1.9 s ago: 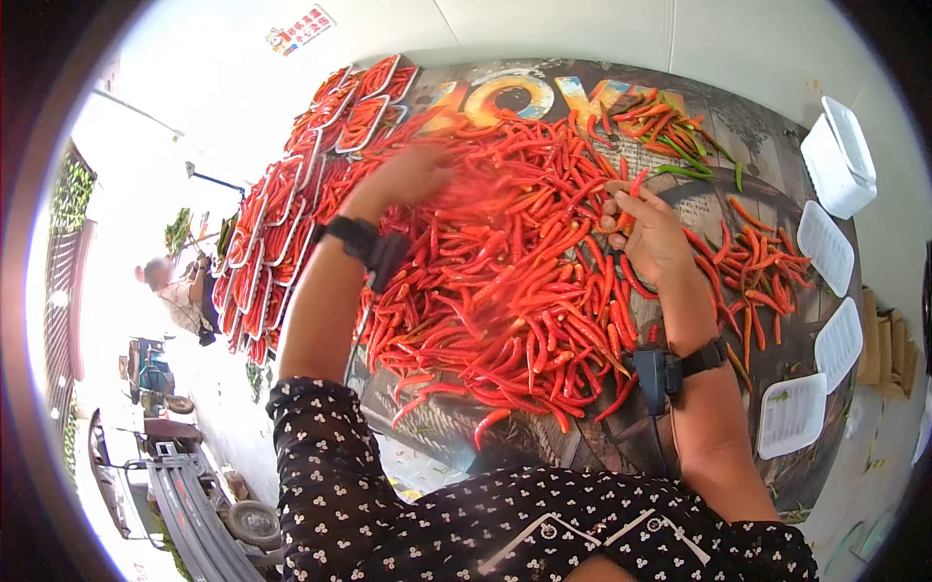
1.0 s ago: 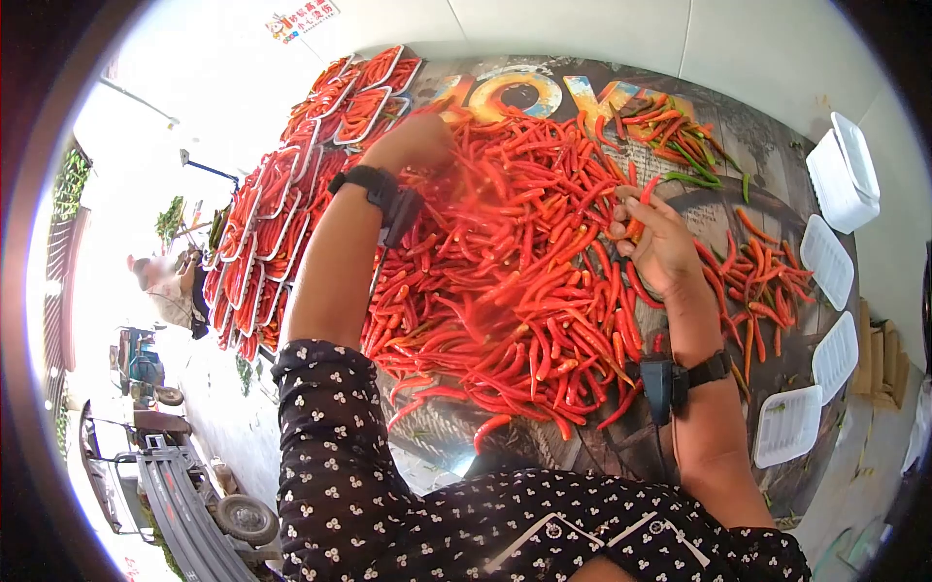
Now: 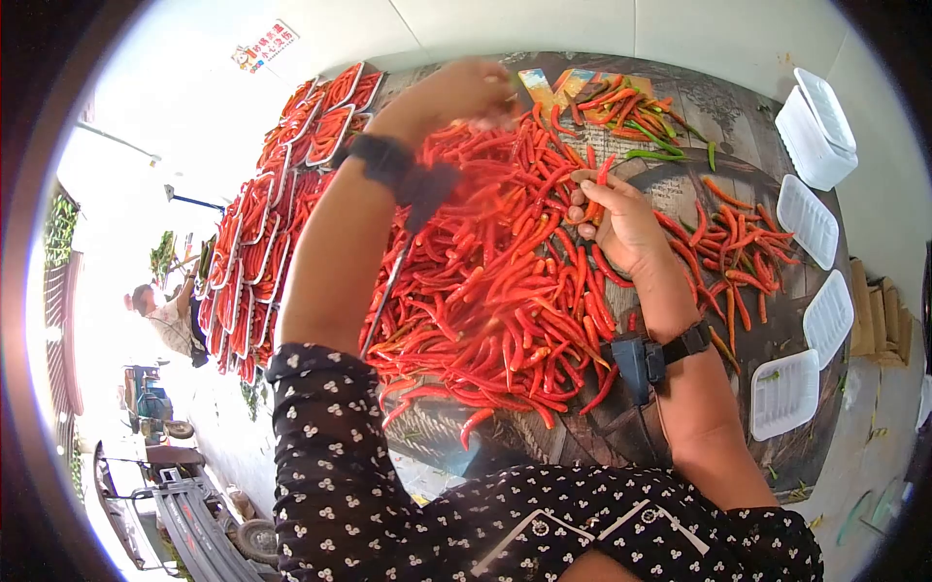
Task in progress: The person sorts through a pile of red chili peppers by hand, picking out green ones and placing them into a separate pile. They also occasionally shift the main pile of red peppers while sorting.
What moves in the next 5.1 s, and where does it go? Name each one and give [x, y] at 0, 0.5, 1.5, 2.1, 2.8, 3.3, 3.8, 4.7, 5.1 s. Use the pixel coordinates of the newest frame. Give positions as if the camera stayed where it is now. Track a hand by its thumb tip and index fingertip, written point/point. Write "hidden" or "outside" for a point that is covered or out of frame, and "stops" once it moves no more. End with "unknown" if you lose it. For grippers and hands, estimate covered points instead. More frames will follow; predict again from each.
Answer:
large pile of red chili peppers: [488, 262] [488, 262] [433, 288] [438, 264] [419, 230] [431, 216] [400, 220] stops
handful of green and orange chili peppers: hidden hidden hidden hidden hidden hidden hidden [407, 285] [383, 318]
left hand: [511, 97]/[511, 103] [371, 187]/[366, 170] [443, 415]/[397, 345] [474, 401]/[452, 332] [412, 371]/[390, 318] [427, 351]/[421, 326] [401, 319]/[412, 301] [378, 288]/[393, 273] [358, 298]/[372, 286]
right hand: [588, 181]/[575, 176] [586, 182]/[575, 178] [567, 187]/[556, 178] [542, 387]/[548, 291] [550, 315]/[547, 258] [550, 325]/[557, 307] [493, 292]/[504, 301] [385, 272]/[395, 263] [381, 239]/[382, 226]

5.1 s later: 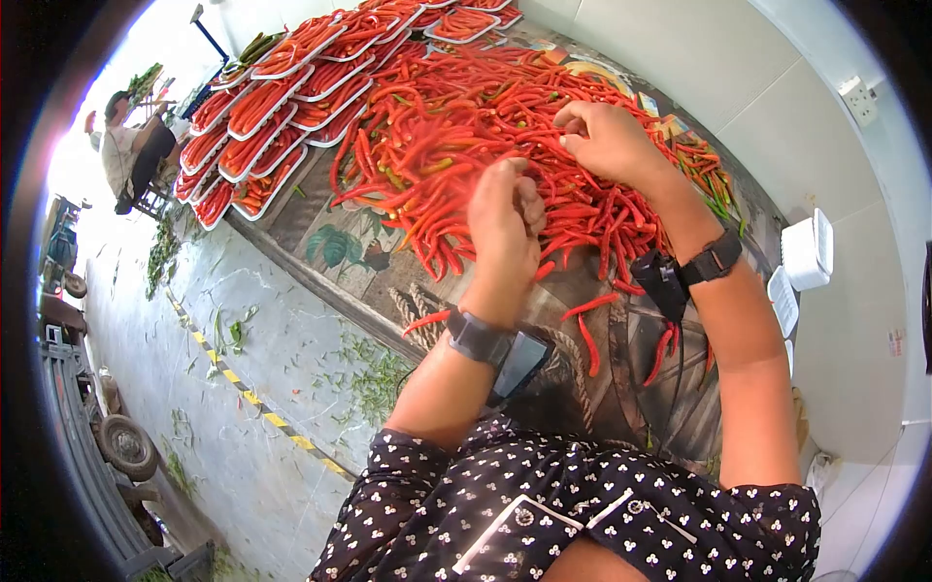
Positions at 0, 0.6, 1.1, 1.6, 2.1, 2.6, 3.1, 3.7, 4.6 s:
handful of green and orange chili peppers: [524, 201] [516, 182] [509, 166] [521, 196] [514, 191] [507, 185] [512, 199] [519, 196] [515, 188]
left hand: [513, 167]/[534, 167] [473, 159]/[494, 157] [484, 160]/[502, 159] [496, 167]/[508, 164] [492, 167]/[508, 156] [484, 165]/[508, 154] [485, 167]/[507, 165] [493, 171]/[514, 171] [495, 169]/[521, 169]
right hand: [556, 135]/[550, 126] [458, 174]/[459, 165] [524, 172]/[527, 159] [401, 184]/[404, 175] [395, 185]/[396, 176] [494, 158]/[510, 158] [447, 177]/[445, 174] [466, 171]/[461, 167] [515, 152]/[528, 149]

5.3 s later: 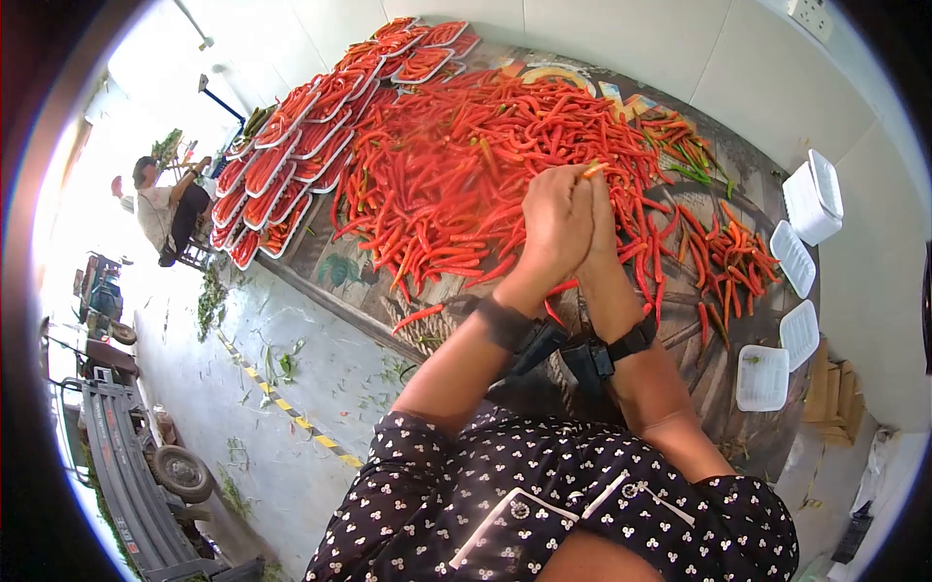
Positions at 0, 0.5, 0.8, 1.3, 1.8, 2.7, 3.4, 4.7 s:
handful of green and orange chili peppers: [590, 175] [591, 199] [581, 196] [569, 215] [563, 222] stops
left hand: [578, 179]/[577, 171] [496, 147]/[485, 137] [492, 129]/[480, 127] [476, 184]/[466, 177] [546, 170]/[543, 172] [407, 204]/[407, 181] [352, 230]/[349, 222] [538, 204]/[553, 178]
right hand: [599, 173]/[561, 168] [614, 174]/[581, 182] [621, 169]/[567, 180] [578, 181]/[564, 188] [570, 178]/[556, 189] [567, 185]/[558, 194] [565, 186]/[558, 193] [550, 196]/[544, 191]

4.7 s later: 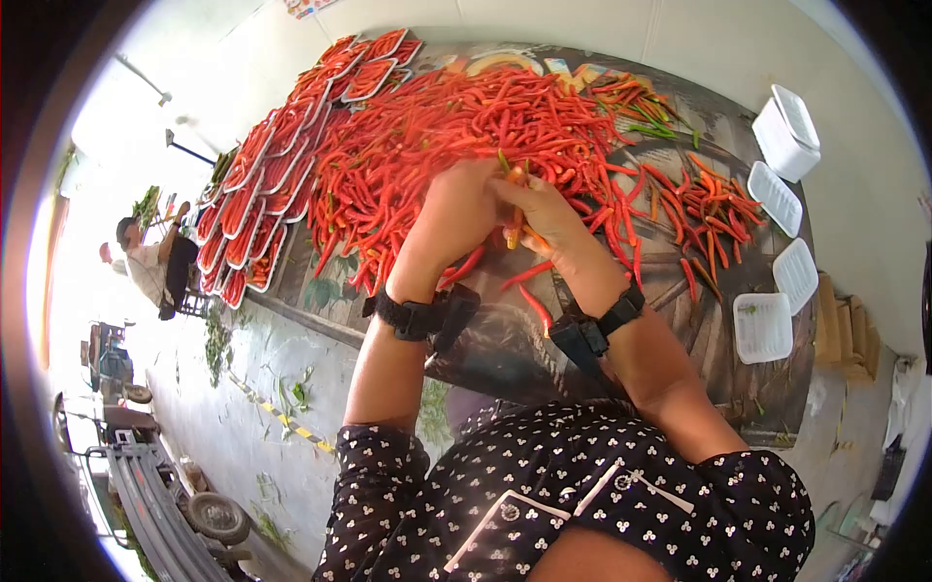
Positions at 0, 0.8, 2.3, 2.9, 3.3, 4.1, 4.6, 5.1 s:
small pile of green and orange chili peppers: [638, 103] [638, 103] [638, 103] [638, 103] [638, 103] [638, 103] [625, 102] [621, 78]
single red chili pepper: hidden hidden hidden hidden [617, 63] [662, 88] hidden hidden
left hand: [488, 192]/[499, 163] [499, 192]/[499, 185] [545, 180]/[546, 177] stops
right hand: [497, 181]/[492, 177] [705, 146]/[706, 140] [694, 112]/[692, 104] [615, 86]/[608, 81] [622, 70]/[620, 66] [673, 90]/[672, 86] [654, 128]/[629, 100] [631, 88]/[622, 68]

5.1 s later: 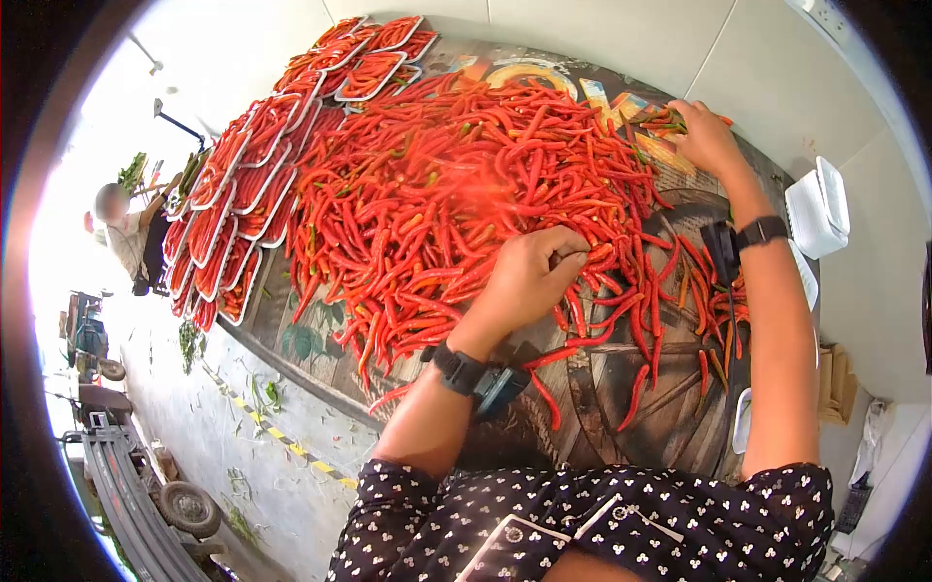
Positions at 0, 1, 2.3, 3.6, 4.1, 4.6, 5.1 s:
large pile of red chili peppers: [466, 201] [485, 207] [463, 215] [516, 211] stops
small pile of green and orange chili peppers: [667, 121] [708, 134] stops
left hand: [579, 259]/[580, 250] [588, 371]/[599, 343] [437, 337]/[415, 282] [433, 181]/[437, 175] [439, 164]/[431, 159] [494, 154]/[491, 157] [474, 139]/[467, 133]
right hand: [681, 141]/[675, 115] [651, 300]/[631, 276] [529, 326]/[519, 299] [544, 236]/[549, 208] [560, 233]/[545, 221] [547, 242]/[527, 234] [556, 231]/[539, 227]

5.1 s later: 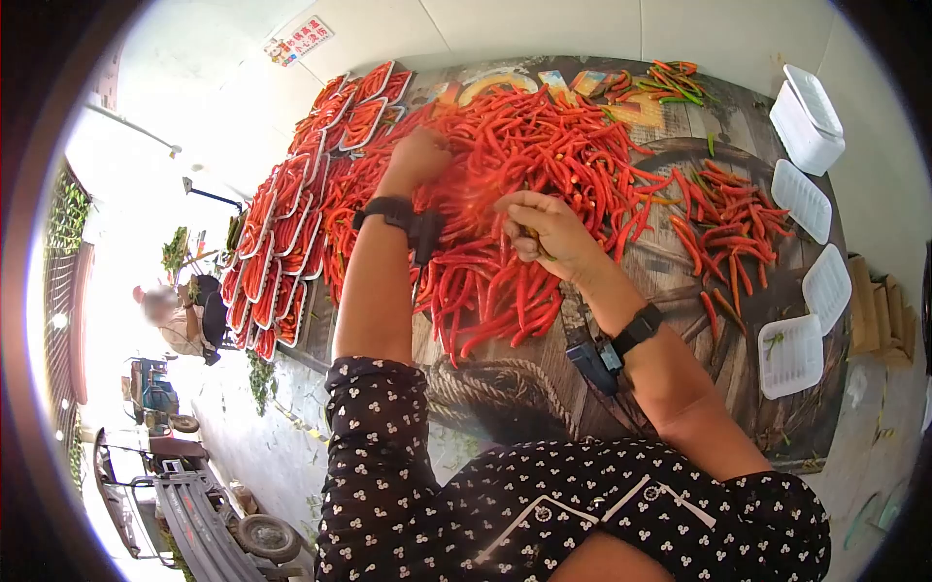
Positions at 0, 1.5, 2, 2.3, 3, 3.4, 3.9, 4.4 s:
left hand: [447, 154]/[443, 151] [423, 202]/[422, 188] [404, 186]/[406, 176] [452, 236]/[452, 226] [451, 238]/[447, 229] [476, 217]/[473, 205] [481, 169]/[474, 187] [485, 159]/[487, 166]

